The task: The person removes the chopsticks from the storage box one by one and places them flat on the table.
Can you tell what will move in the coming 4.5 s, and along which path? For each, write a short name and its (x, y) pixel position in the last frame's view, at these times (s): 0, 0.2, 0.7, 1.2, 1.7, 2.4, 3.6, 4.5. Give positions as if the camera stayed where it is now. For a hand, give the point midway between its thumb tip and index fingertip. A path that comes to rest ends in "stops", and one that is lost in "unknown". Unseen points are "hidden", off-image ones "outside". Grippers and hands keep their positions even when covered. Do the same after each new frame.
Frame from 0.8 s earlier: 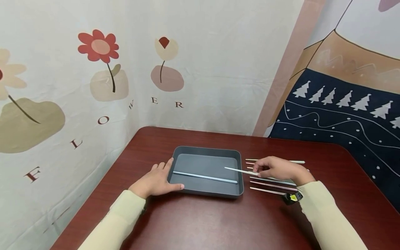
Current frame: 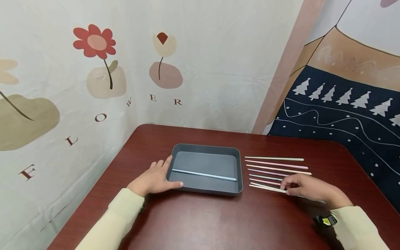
right hand: (279, 192) (280, 195) (278, 197) (277, 198) (277, 198) (252, 178) (193, 175) (192, 173)

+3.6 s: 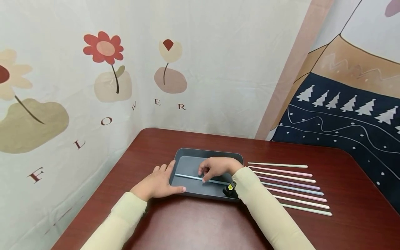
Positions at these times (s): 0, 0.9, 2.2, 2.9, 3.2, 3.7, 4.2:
light blue chopstick: (207, 180) (206, 177) (214, 166) (251, 172) (272, 183) (292, 200) (296, 209)
right hand: (196, 180) (196, 177) (207, 167) (242, 174) (261, 182) (281, 199) (285, 209)

